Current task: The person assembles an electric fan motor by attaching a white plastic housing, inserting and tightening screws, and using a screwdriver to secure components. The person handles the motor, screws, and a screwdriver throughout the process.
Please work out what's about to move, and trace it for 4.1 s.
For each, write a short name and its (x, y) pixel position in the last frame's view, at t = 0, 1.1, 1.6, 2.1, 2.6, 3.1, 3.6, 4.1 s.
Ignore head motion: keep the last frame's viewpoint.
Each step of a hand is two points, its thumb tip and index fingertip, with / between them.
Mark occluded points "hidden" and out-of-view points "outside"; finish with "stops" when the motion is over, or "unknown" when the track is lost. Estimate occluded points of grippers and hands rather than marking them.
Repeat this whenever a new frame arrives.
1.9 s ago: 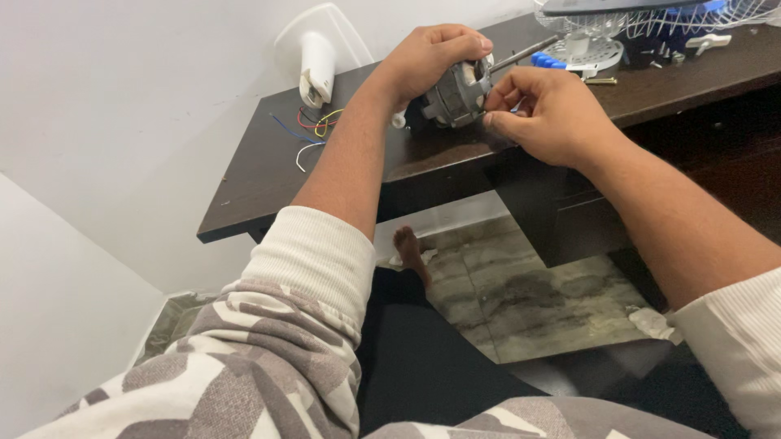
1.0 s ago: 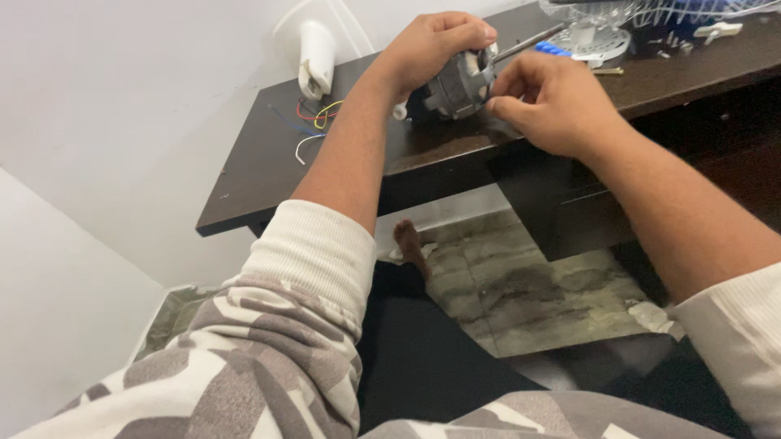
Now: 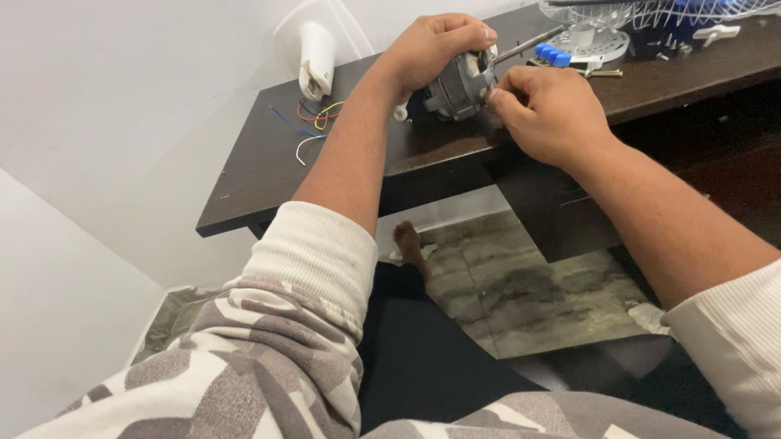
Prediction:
thin blue screwdriver: hidden hidden hidden (517, 103) (521, 138) (517, 102) (509, 105) (505, 121)
left hand: (488, 38)/(495, 44) (489, 37)/(493, 44) (486, 37)/(492, 43) (491, 39)/(495, 44) (489, 45)/(488, 54) (488, 47)/(486, 56) (487, 50)/(475, 60) (490, 54)/(472, 67)
right hand: (495, 101)/(501, 108) (494, 102)/(502, 101) (504, 90)/(507, 103) (540, 113)/(541, 98) (537, 136)/(540, 126) (538, 93)/(531, 102) (526, 104)/(527, 95) (516, 113)/(509, 128)

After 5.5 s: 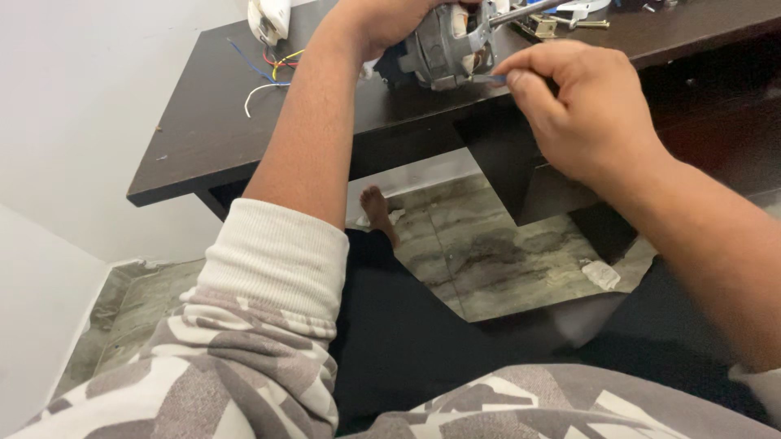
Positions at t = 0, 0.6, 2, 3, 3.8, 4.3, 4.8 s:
grey metal fan motor: (448, 46) (447, 47) (453, 63) (469, 67) stops
thin blue screwdriver: (497, 79) (507, 78) (505, 104) (497, 111) (492, 110) stops
small metal screw: (470, 78) (468, 78) (468, 96) (482, 102) stops
left hand: outside/(460, 16) outside/(456, 14) (497, 19)/(502, 15) (515, 27)/(512, 20) stops
right hand: (517, 75)/(504, 78) (506, 87)/(504, 79) (494, 108)/(497, 106) (509, 106)/(510, 112) (508, 99)/(498, 108) (496, 114)/(498, 120) (501, 109)/(500, 116)

